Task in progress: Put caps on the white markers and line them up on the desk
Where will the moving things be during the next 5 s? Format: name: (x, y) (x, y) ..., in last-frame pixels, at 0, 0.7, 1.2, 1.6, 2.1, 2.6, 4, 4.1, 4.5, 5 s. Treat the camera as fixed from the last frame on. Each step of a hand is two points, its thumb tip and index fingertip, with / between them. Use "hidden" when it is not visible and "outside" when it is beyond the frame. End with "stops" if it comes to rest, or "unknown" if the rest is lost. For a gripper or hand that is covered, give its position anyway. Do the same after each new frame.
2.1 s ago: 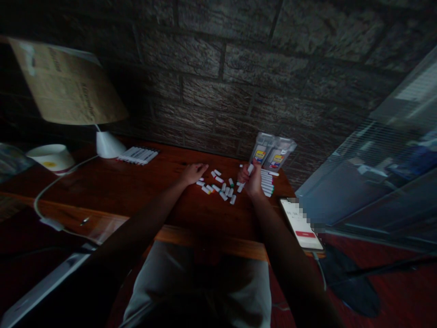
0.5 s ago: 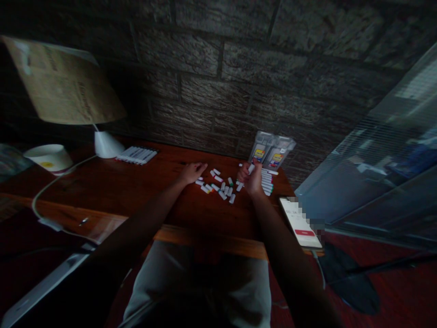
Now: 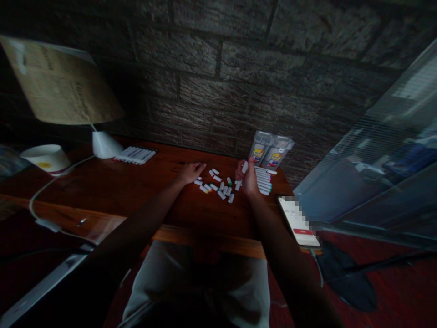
right hand: (251, 154)/(242, 168) (242, 158)/(234, 161) (240, 159)/(235, 163) (238, 159)/(237, 162) (243, 158)/(243, 161) (255, 155)/(244, 170) (255, 154)/(247, 174) stops

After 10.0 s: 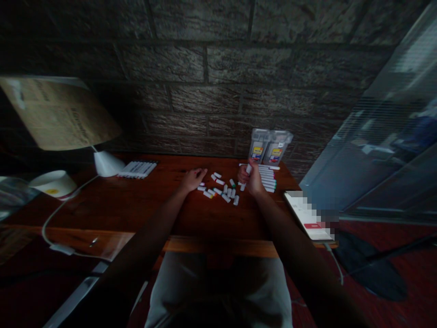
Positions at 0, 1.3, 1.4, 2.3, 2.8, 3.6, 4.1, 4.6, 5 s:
right hand: (249, 154)/(248, 173) (256, 154)/(249, 170) (253, 154)/(246, 170) (242, 158)/(243, 168) (254, 153)/(247, 173) (254, 153)/(250, 172) (249, 155)/(247, 170) (256, 152)/(249, 169) (243, 157)/(238, 171)

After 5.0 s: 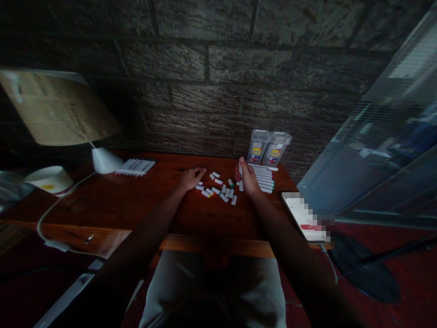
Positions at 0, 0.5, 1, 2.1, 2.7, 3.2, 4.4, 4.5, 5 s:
white marker: (240, 169) (244, 162) (245, 169) (248, 167) stops
right hand: (241, 157)/(236, 171) (241, 162)/(241, 157) (245, 170)/(243, 165) (244, 172)/(240, 172) (242, 172)/(237, 172) (243, 171)/(239, 171) (242, 170)/(238, 170) (242, 169)/(238, 169) (237, 172)/(234, 171)

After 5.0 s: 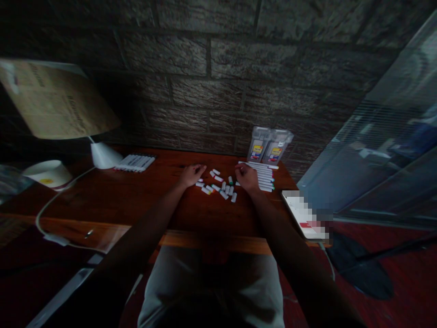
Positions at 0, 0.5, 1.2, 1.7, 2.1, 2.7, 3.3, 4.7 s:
white marker: hidden hidden hidden hidden hidden (148, 163) (179, 164) (200, 164)
left hand: (205, 167)/(206, 169) (205, 167)/(206, 169) (205, 167)/(206, 169) (205, 167)/(206, 168) (205, 167)/(206, 169) (176, 164)/(164, 160) (183, 167)/(186, 163) (208, 167)/(210, 166)
right hand: (237, 169)/(234, 168) (239, 168)/(237, 167) (240, 172)/(241, 182) (241, 168)/(243, 177) (234, 170)/(238, 181) (233, 171)/(238, 182) (232, 171)/(238, 182) (226, 179)/(227, 178)

